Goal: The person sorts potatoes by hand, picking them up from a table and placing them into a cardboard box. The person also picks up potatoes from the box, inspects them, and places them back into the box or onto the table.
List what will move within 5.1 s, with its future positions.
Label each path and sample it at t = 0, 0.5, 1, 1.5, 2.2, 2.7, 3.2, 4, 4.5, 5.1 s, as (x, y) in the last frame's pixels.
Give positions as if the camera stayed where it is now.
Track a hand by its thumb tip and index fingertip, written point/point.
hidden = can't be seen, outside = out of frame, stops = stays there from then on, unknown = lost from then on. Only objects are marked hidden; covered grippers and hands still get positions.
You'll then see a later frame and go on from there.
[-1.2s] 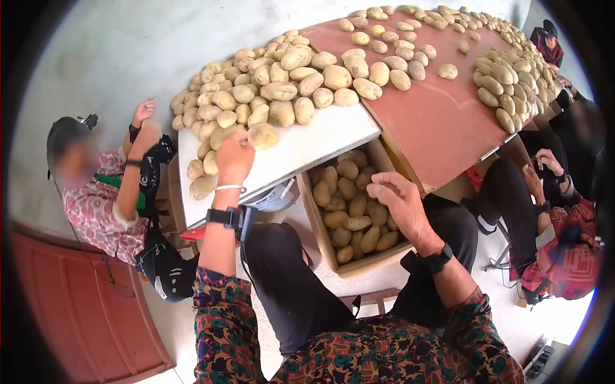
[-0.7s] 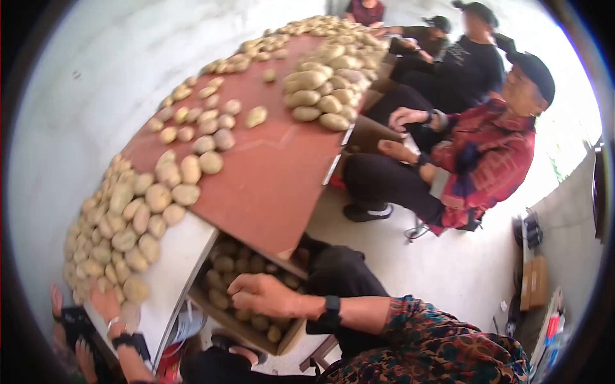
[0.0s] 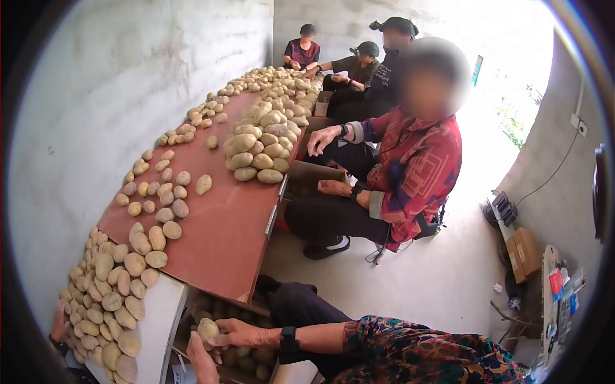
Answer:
oblong yellow potato: (208, 332) (216, 326) (216, 326) (216, 329) (224, 317) hidden hidden hidden hidden hidden
round yellow potato: (129, 343) (129, 343) (129, 343) (129, 343) (142, 353) (149, 361) (147, 361) (238, 339) (225, 350) (228, 341)
left hand: (190, 331)/(210, 340) (165, 316)/(149, 299) (166, 319)/(156, 318) (133, 354)/(118, 345) (148, 355)/(134, 342) (155, 365)/(139, 346) (155, 358)/(148, 346) (206, 334)/(206, 327) (193, 340)/(187, 337) (211, 333)/(197, 319)
right hand: (209, 340)/(209, 337) (213, 317)/(214, 327) (215, 319)/(213, 319) (212, 321)/(210, 326) (219, 304)/(215, 313) (227, 324)/(226, 304) (208, 342)/(208, 336) (223, 327)/(223, 333) (211, 332)/(214, 340) (216, 322)/(216, 332)

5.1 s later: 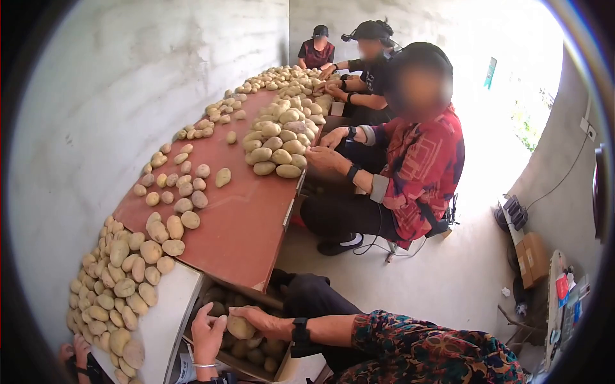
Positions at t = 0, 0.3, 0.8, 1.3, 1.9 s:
round yellow potato: (240, 325) (231, 320) (217, 311) hidden hidden
left hand: (224, 318)/(211, 305) (246, 292)/(214, 257) (148, 323)/(149, 318) (141, 327)/(143, 321) (147, 321)/(150, 319)
right hand: (230, 308)/(228, 319) (226, 319)/(220, 322) (213, 302)/(213, 298) (211, 308)/(215, 287) (175, 249)/(173, 231)

